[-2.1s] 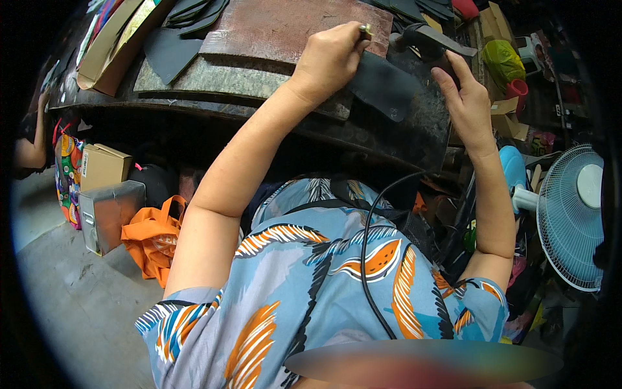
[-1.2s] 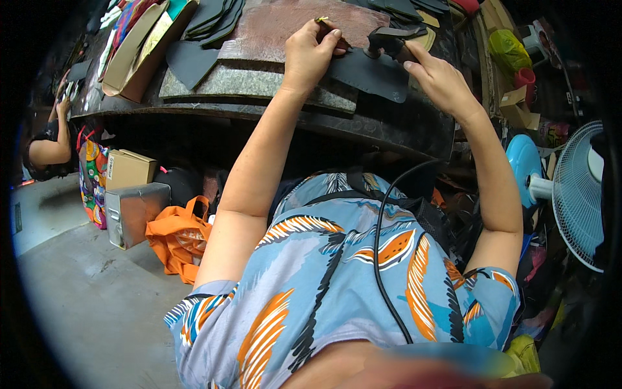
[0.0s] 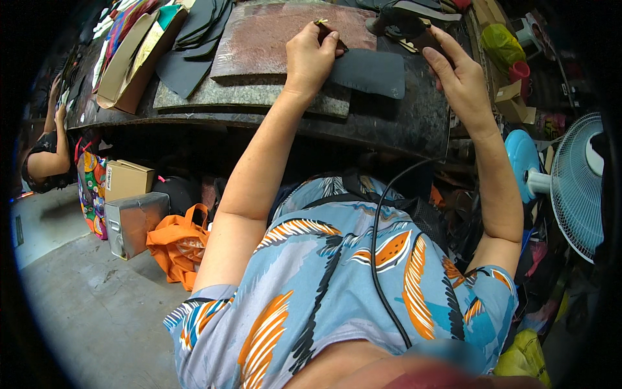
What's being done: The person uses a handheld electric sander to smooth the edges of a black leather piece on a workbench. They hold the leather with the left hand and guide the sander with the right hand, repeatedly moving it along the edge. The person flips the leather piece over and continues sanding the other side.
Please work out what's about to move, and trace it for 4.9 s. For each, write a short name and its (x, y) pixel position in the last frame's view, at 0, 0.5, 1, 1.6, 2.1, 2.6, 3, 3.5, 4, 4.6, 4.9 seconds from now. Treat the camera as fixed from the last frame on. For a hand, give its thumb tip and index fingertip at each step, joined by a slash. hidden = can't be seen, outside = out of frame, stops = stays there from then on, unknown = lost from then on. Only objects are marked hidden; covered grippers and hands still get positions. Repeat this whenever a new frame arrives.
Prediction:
cobbler's hammer with wooden handle: (408, 24) (409, 28) (400, 35) (397, 44) (496, 19) (401, 47) (516, 29) (400, 46) (420, 30) (411, 26) (392, 26)
small metal punch with yellow tip: (325, 29) (357, 30) (337, 28) (334, 26) (372, 30) (341, 27) (372, 29) (348, 26) (379, 32) (334, 17) (314, 53)
black leather insole piece: (365, 71) (372, 72) (369, 72) (368, 73) (374, 77) (369, 75) (376, 76) (371, 74) (378, 75) (366, 70) (355, 69)
left hand: (336, 32)/(335, 33) (359, 38)/(353, 33) (347, 34)/(344, 31) (349, 32)/(347, 29) (367, 41)/(365, 35) (354, 33)/(351, 32) (372, 41)/(365, 34) (359, 33)/(356, 32) (376, 42)/(374, 37) (344, 18)/(346, 22) (321, 61)/(306, 62)
right hand: (431, 54)/(431, 29) (424, 52)/(423, 31) (420, 56)/(419, 36) (417, 64)/(418, 46) (471, 40)/(463, 9) (419, 68)/(421, 52) (483, 35)/(477, 7) (420, 69)/(420, 51) (445, 44)/(444, 19) (429, 46)/(431, 35) (402, 32)/(401, 32)

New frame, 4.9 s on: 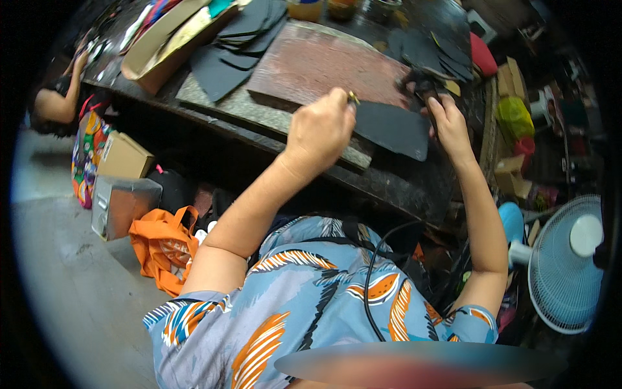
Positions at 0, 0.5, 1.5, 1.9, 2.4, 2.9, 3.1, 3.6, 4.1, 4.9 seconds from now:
cobbler's hammer with wooden handle: (424, 89) (403, 57) (378, 68) (377, 67) (376, 67) (374, 69) (379, 64) (421, 118) (412, 125) (413, 123)
small metal punch with yellow tip: (352, 99) (303, 83) (203, 17) outside outside (275, 14) (293, 25) (346, 64) (330, 60) (353, 76)
black leather insole piece: (385, 126) (336, 126) (220, 77) stops
black leather insole piece: hidden hidden hidden hidden (286, 2) (251, 34) (279, 43) (364, 125) (361, 127) (367, 132)
left hand: (356, 109)/(342, 105) (319, 100)/(303, 94) (212, 34)/(203, 26) (268, 15)/(249, 9) (271, 13)/(252, 3) (229, 19)/outside (231, 24)/(220, 10) (343, 95)/(336, 74) (348, 70)/(340, 66) (365, 90)/(363, 85)
right hand: (431, 99)/(429, 97) (408, 80)/(415, 68) (393, 87)/(397, 68) (392, 86)/(396, 68) (391, 87)/(396, 69) (389, 86)/(395, 70) (392, 81)/(399, 66) (432, 139)/(434, 122) (424, 147)/(428, 128) (423, 145)/(427, 126)

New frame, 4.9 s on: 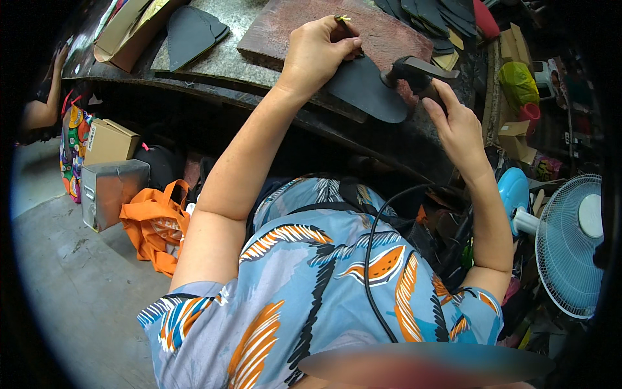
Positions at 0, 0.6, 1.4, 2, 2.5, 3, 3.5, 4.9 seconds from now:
cobbler's hammer with wooden handle: (415, 76) (411, 76) (414, 80) (510, 58) (416, 81) (554, 100) (419, 81) (531, 70)
small metal punch with yellow tip: (343, 24) (322, 21) (342, 30) (389, 44) (349, 32) (383, 42) (356, 33) (375, 42)
left hand: (358, 39)/(355, 35) (325, 17)/(326, 15) (358, 44)/(353, 37) (373, 53)/(374, 45) (362, 44)/(359, 40) (377, 55)/(374, 46) (367, 48)/(363, 43) (379, 57)/(376, 49)
right hand: (427, 100)/(431, 80) (427, 99)/(430, 78) (426, 107)/(430, 87) (483, 83)/(481, 52) (428, 107)/(433, 86) (508, 89)/(497, 54) (430, 107)/(434, 88) (530, 106)/(522, 68)

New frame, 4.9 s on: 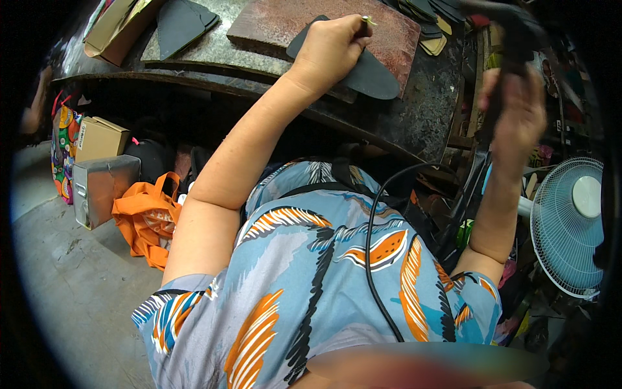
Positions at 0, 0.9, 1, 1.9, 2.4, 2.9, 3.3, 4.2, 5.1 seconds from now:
cobbler's hammer with wooden handle: (515, 44) (548, 81) (508, 61) (445, 56) (466, 52) (434, 67) (416, 71) stops
small metal punch with yellow tip: (365, 24) (387, 34) (391, 37) (391, 39) (369, 30) (370, 32) (356, 26) (362, 27) (371, 28)
black leather insole piece: (360, 70) (359, 66) (360, 66) (350, 61) (358, 67) (346, 60) (348, 64) stops
left hand: (369, 38)/(367, 31) (377, 44)/(376, 35) (379, 45)/(378, 36) (381, 49)/(379, 42) (378, 45)/(373, 38) (375, 44)/(371, 37) (366, 41)/(363, 34) (373, 42)/(369, 34) (379, 44)/(374, 38)
right hand: (516, 76)/(507, 43) (486, 80)/(467, 63) (478, 79)/(460, 64) (450, 84)/(450, 64) (468, 85)/(470, 59) (439, 95)/(443, 77) (426, 96)/(431, 80) (426, 93)/(432, 75) (432, 95)/(436, 80)

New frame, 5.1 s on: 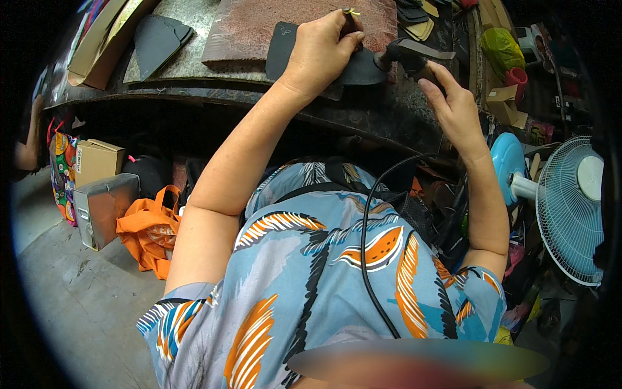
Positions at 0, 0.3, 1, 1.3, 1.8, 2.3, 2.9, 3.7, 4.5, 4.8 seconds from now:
cobbler's hammer with wooden handle: (409, 58) (545, 75) (471, 40) (443, 53) (417, 62) (448, 53) (398, 25) (367, 24) (360, 34) (369, 38)
small metal punch with yellow tip: (350, 19) (380, 30) (365, 23) (382, 29) (362, 20) (389, 32) (291, 1) (254, 2) (272, 4) outside
black leather insole piece: (335, 60) (328, 57) (329, 57) (331, 60) (334, 60) (333, 58) (309, 51) (283, 41) (295, 64) (301, 65)
reddish-brown cutting board: (299, 27) (299, 27) (299, 27) (302, 32) (302, 33) (302, 35) (296, 30) (272, 27) (278, 29) (278, 29)
left hand: (361, 35)/(355, 29) (371, 41)/(371, 32) (370, 39)/(366, 31) (377, 41)/(376, 33) (374, 35)/(367, 29) (385, 39)/(385, 33) (312, 10)/(310, 7) outside (290, 6)/(291, 5) outside
right hand: (423, 83)/(426, 66) (497, 80)/(492, 45) (478, 81)/(474, 52) (443, 81)/(446, 60) (429, 86)/(434, 68) (452, 76)/(451, 65) (398, 41)/(395, 45) (380, 48)/(379, 30) (378, 56)/(379, 38) (388, 59)/(390, 45)

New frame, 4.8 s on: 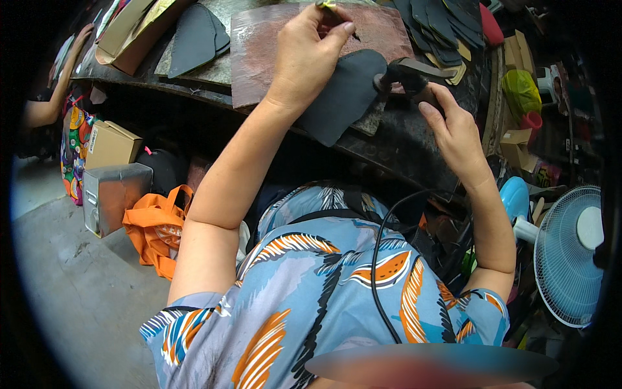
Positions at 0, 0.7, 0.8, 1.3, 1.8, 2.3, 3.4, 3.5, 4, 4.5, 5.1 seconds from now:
cobbler's hammer with wooden handle: (408, 79) (407, 74) (408, 74) (437, 44) (411, 64) (437, 45) (414, 69) (414, 69) (439, 49) (448, 53) (417, 74)
small metal punch with yellow tip: (331, 14) (341, 25) (344, 25) (375, 31) (347, 24) (376, 26) (356, 22) (359, 23) (380, 28) (369, 27) (364, 25)
left hand: (349, 26)/(347, 25) (354, 36)/(352, 33) (356, 36)/(353, 31) (372, 42)/(368, 35) (359, 34)/(356, 31) (368, 39)/(369, 32) (366, 34)/(363, 34) (366, 35)/(364, 35) (375, 41)/(376, 36) (374, 39)/(368, 37) (374, 40)/(368, 38)
right hand: (423, 103)/(426, 87) (422, 100)/(424, 86) (421, 95)/(424, 82) (442, 75)/(443, 54) (423, 89)/(426, 67) (440, 74)/(444, 50) (424, 95)/(428, 75) (423, 92)/(428, 71) (443, 80)/(448, 57) (463, 87)/(465, 59) (427, 102)/(431, 80)

